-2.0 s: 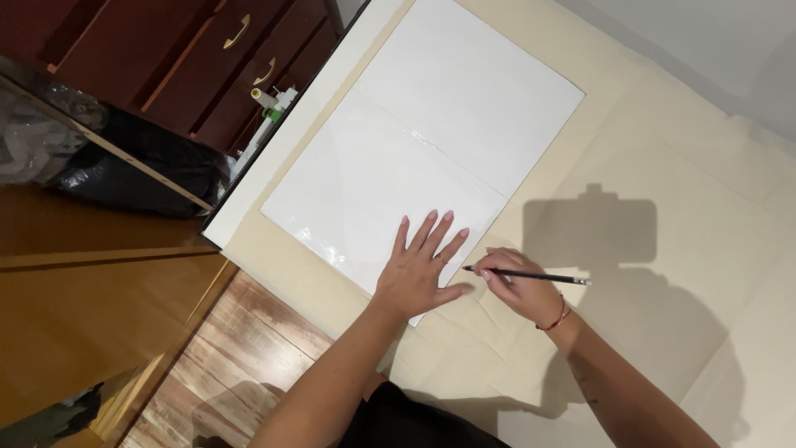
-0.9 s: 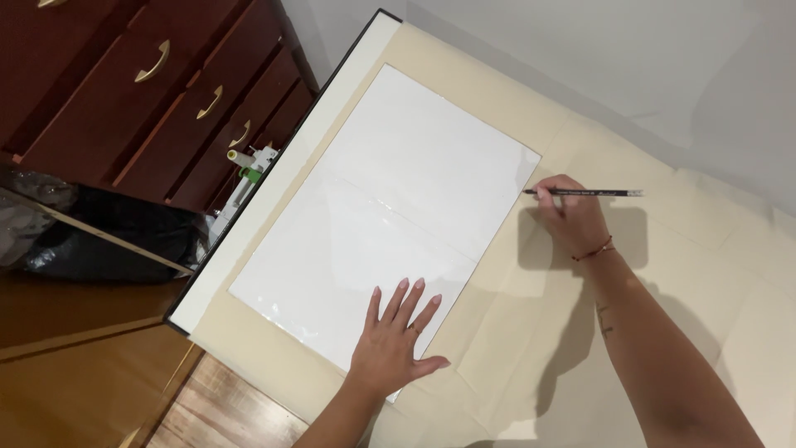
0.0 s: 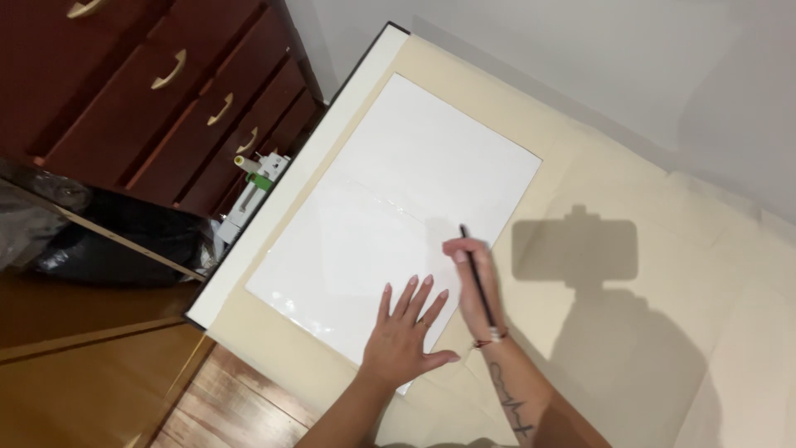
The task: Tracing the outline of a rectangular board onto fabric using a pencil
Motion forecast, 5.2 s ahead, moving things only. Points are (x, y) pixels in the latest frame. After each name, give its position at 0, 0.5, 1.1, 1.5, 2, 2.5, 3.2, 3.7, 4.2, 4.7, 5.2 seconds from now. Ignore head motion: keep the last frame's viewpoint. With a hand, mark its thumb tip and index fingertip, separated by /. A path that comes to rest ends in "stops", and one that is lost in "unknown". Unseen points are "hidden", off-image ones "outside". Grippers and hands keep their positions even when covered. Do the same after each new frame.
black pencil: (479, 283) (449, 285) (458, 282) (380, 311) (289, 307) (316, 330) (421, 423) (456, 437) (468, 351) (548, 384) outside
white rectangular board: (398, 217) (398, 217) (398, 217) (398, 217) (398, 217) (398, 217) (398, 217) (398, 217) (398, 217) (478, 281) (544, 329)
cream fabric sheet: (585, 305) (585, 305) (585, 305) (585, 305) (585, 305) (585, 305) (585, 305) (585, 305) (585, 305) (604, 347) (437, 253)
left hand: (461, 356)/(446, 292) (419, 312)/(417, 313) (254, 281)/(285, 255) (257, 284)/(287, 255) (260, 285)/(287, 255) (261, 283)/(290, 254) (254, 280)/(289, 254) (258, 278)/(290, 252) (276, 271)/(286, 247) (288, 240)/(274, 235) (261, 209)/(266, 224)
right hand: (461, 250)/(449, 247) (436, 274)/(435, 258) (437, 276)/(444, 255) (344, 282)/(337, 282) (257, 297)/(254, 293) (288, 315)/(285, 308) (394, 396)/(389, 389) (422, 408)/(424, 407) (450, 346)/(445, 337) (508, 393)/(517, 408) outside

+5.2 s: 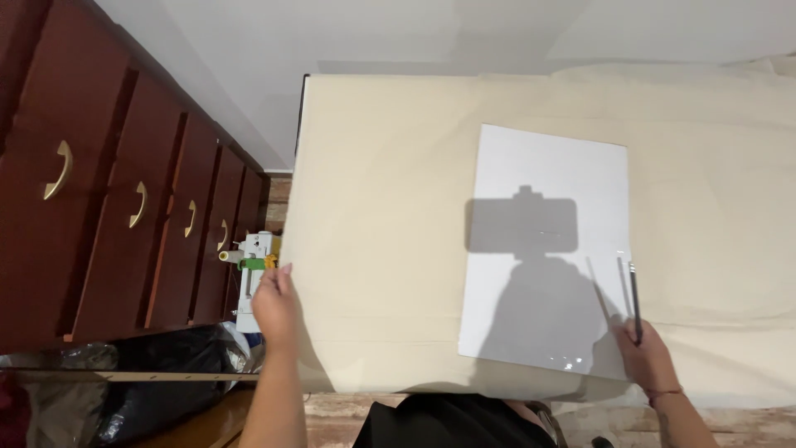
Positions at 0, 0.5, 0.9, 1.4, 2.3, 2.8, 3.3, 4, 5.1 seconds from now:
black pencil: (636, 304) (641, 331) (638, 311) (727, 304) (626, 141) (622, 156) (585, 205) (584, 202) (588, 197)
white rectangular board: (549, 243) (551, 269) (540, 254) (512, 238) (512, 238) (512, 238) (511, 228) (507, 232) (516, 221)
cream fabric sheet: (435, 236) (433, 236) (619, 216) stops
left hand: (285, 272)/(296, 282) (268, 272)/(268, 285) (433, 313)/(434, 285) (437, 246)/(426, 218) (394, 110)/(380, 93) (355, 134)/(359, 106) (512, 319)/(490, 288) (495, 324)/(487, 296) (493, 324)/(486, 301)
right hand: (617, 323)/(630, 346) (622, 355)/(647, 373) (615, 336)/(636, 353) (691, 302)/(668, 313) (617, 130)/(622, 112) (621, 128)/(601, 139) (569, 201)/(584, 192) (571, 197)/(583, 188) (571, 194)/(585, 179)

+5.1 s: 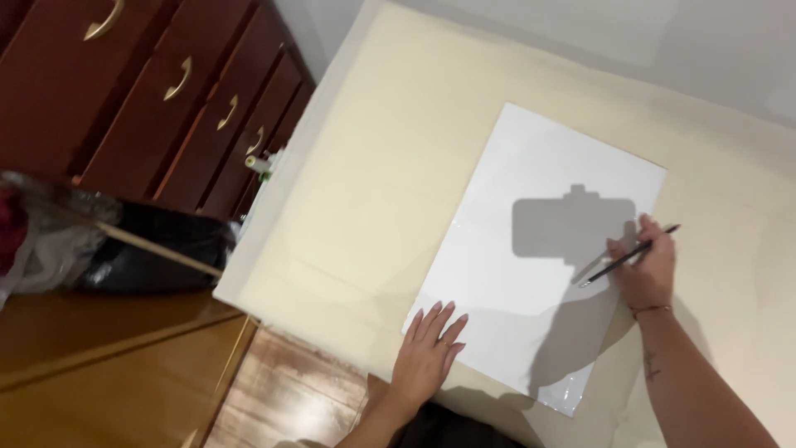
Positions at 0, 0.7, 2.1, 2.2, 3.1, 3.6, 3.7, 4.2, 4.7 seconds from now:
black pencil: (631, 255) (633, 256) (626, 257) (627, 257) (633, 256) (636, 257) (636, 258) (641, 247) (467, 378)
left hand: (463, 343)/(466, 318) (462, 345)/(464, 321) (463, 346)/(468, 320) (464, 346)/(469, 321) (464, 345)/(469, 321) (446, 322)/(461, 317) (433, 321)/(459, 307) (411, 326)/(467, 284) (409, 327)/(465, 285)
right hand: (614, 244)/(638, 235) (614, 247)/(640, 239) (609, 246)/(635, 240) (608, 245)/(635, 238) (617, 247)/(641, 241) (617, 248)/(647, 221) (618, 248)/(645, 226) (621, 243)/(644, 228) (425, 356)/(419, 345)

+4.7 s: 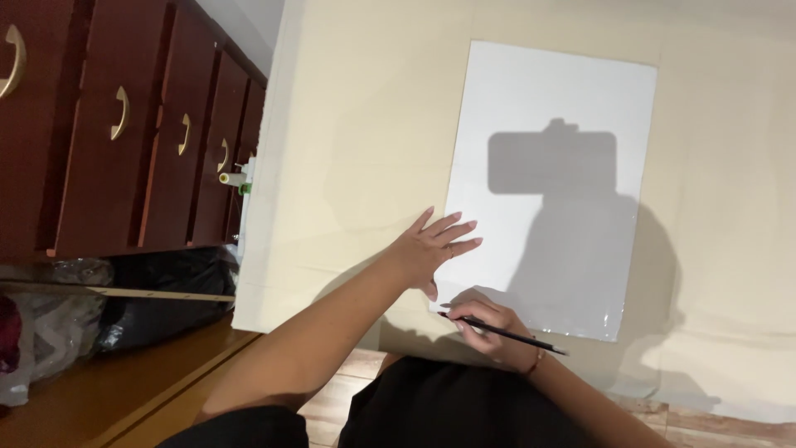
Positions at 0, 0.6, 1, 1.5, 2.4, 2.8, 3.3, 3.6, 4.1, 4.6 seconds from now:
black pencil: (504, 332) (485, 341) (522, 342) (613, 367) (677, 379) (676, 371) (673, 373) (677, 368) (719, 317) (691, 274)
left hand: (433, 300)/(477, 243) (434, 306)/(478, 243) (434, 305)/(479, 243) (433, 305)/(479, 242) (437, 307)/(474, 244) (477, 281)/(480, 238) (622, 282)/(632, 250) (619, 282)/(625, 249) (618, 284)/(622, 249) (618, 326)/(625, 250)
right hand: (457, 324)/(449, 315) (440, 324)/(437, 322) (478, 328)/(478, 326) (557, 344)/(557, 340) (619, 352)/(618, 350) (625, 354)/(622, 350) (621, 353)/(619, 347) (624, 352)/(623, 346) (649, 316)/(640, 309) (654, 248)/(648, 241)

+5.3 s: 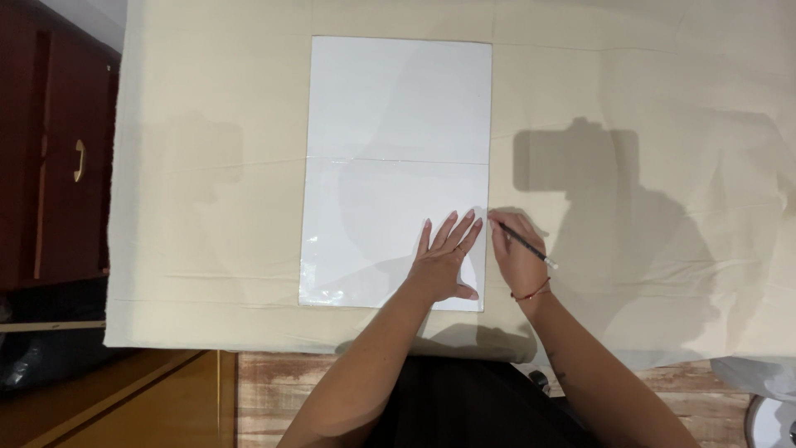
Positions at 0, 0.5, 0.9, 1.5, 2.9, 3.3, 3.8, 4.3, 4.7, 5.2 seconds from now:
black pencil: (522, 241) (522, 326) (555, 309) (507, 257) (532, 64) (524, 62) (521, 142) (525, 227) (551, 234) (498, 210)
white rectangular board: (397, 165) (397, 165) (397, 165) (397, 165) (397, 165) (397, 165) (397, 165) (397, 165) (397, 165) (379, 172)
left hand: (479, 298)/(479, 221) (477, 298)/(478, 221) (476, 299)/(477, 222) (445, 250)/(466, 206) (481, 101)/(483, 73) (482, 101)/(484, 73) (482, 105)/(484, 73) (483, 105)/(484, 72) (478, 101)/(478, 73) (169, 206)/(129, 194)
right hand: (493, 222)/(488, 216) (491, 306)/(485, 299) (505, 288)/(495, 282) (485, 226)/(473, 222) (505, 45)/(501, 48) (500, 50)/(499, 50) (496, 126)/(493, 121) (501, 209)/(494, 199) (516, 246)/(501, 259) (455, 241)/(475, 246)

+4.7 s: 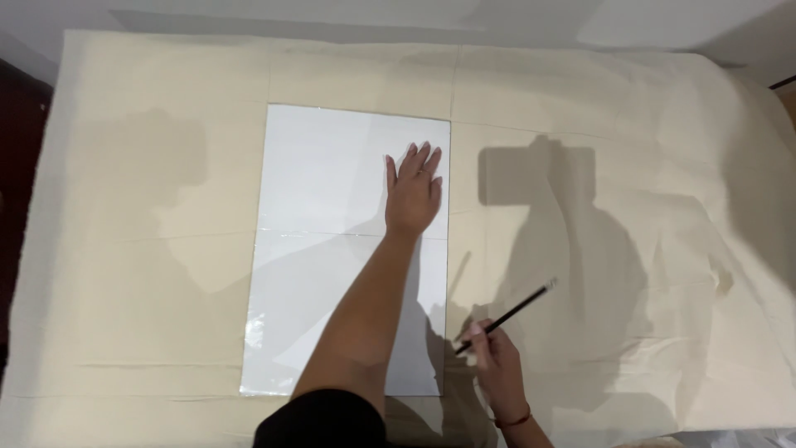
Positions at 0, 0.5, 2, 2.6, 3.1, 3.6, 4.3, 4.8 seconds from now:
black pencil: (506, 316) (454, 290) (560, 321) (586, 269) (593, 248) (612, 353) (717, 368) (511, 319)
white rectangular board: (351, 238) (335, 246) (309, 341) (309, 341) (309, 341) (309, 341) (309, 341) (333, 224)
cream fabric sheet: (473, 236) (480, 253) (410, 267) (456, 285) (472, 302) (488, 276) stops
left hand: (435, 177)/(435, 150) (90, 283)/(41, 271) (105, 270)/(76, 235) (147, 216)/(128, 184) (153, 183)/(127, 153) (177, 386)/(148, 358) (157, 361)/(126, 328) (315, 382)/(274, 341)
right hand: (473, 329)/(458, 340) (411, 321)/(431, 325) (556, 297)/(550, 290) (585, 253)/(598, 252) (590, 229)/(605, 230) (600, 328)/(611, 336) (738, 342)/(732, 359) (510, 307)/(522, 303)

